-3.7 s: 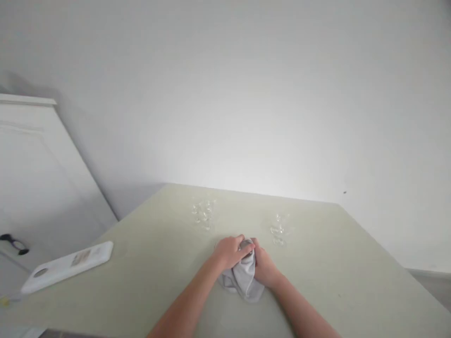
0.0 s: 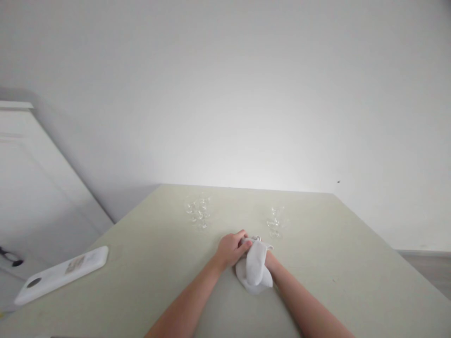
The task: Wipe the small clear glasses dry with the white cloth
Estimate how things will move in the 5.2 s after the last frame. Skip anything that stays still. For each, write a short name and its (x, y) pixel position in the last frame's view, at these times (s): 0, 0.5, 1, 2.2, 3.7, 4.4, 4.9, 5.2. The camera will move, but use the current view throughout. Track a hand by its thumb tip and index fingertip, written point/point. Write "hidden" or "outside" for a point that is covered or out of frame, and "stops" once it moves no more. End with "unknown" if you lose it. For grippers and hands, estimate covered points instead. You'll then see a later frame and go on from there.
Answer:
white cloth: (256, 267) (258, 259) (260, 252) (253, 270) (251, 246) (253, 250) (250, 280) (247, 303)
small clear stemmed glass: (246, 242) (241, 239) (235, 235) (244, 234) (234, 224) (245, 235) (235, 227) (250, 237)
left hand: (253, 243)/(248, 244) (257, 260)/(246, 245) (248, 239)/(239, 223) (244, 238)/(250, 224) (233, 223)/(237, 215) (251, 244)/(245, 220) (239, 228)/(231, 211) (255, 240)/(251, 220)

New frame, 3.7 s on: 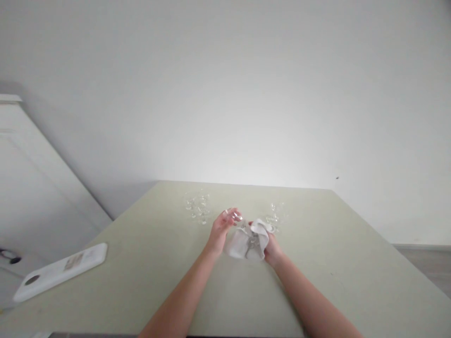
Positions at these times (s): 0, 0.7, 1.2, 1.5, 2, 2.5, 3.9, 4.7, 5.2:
white cloth: (251, 241) (253, 245) (250, 274) (248, 296) (250, 298) (250, 307) (256, 234) (251, 242) (254, 237)
small clear stemmed glass: (235, 220) (245, 230) (235, 222) (250, 232) (261, 235) (279, 239) stops
small clear stemmed glass: (202, 212) (202, 212) (202, 212) (202, 212) (202, 212) (202, 212) (201, 209) (237, 228) (232, 225)
left hand: (233, 219)/(237, 210) (251, 239)/(245, 216) (239, 223)/(231, 206) (255, 235)/(251, 215) (257, 248)/(263, 247) (268, 257)/(281, 252) (211, 209)/(196, 210) (244, 238)/(251, 223) (235, 221)/(236, 221)

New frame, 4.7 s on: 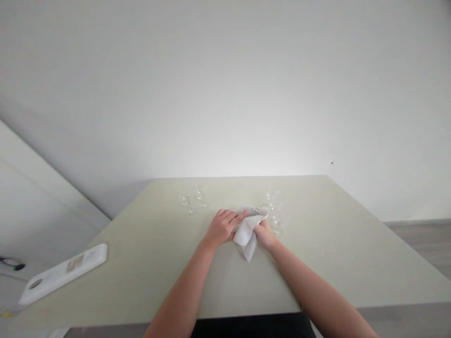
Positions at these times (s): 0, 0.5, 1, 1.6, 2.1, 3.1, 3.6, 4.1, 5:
small clear stemmed glass: (233, 219) (229, 216) (238, 226) (242, 225) (242, 224) (244, 226) (239, 230) (237, 223) (238, 229)
left hand: (241, 227)/(247, 213) (231, 213)/(232, 213) (247, 229)/(238, 226) (249, 227)/(242, 224) (247, 226)/(240, 225) (245, 227)/(240, 225) (244, 229)/(235, 228) (242, 226)/(234, 222) (249, 237)/(239, 227)
right hand: (247, 220)/(246, 214) (248, 221)/(250, 213) (240, 239)/(238, 224) (241, 234)/(240, 223) (238, 236)/(238, 223) (239, 236)/(238, 220) (239, 243)/(239, 220) (246, 230)/(241, 234) (238, 236)/(237, 238)

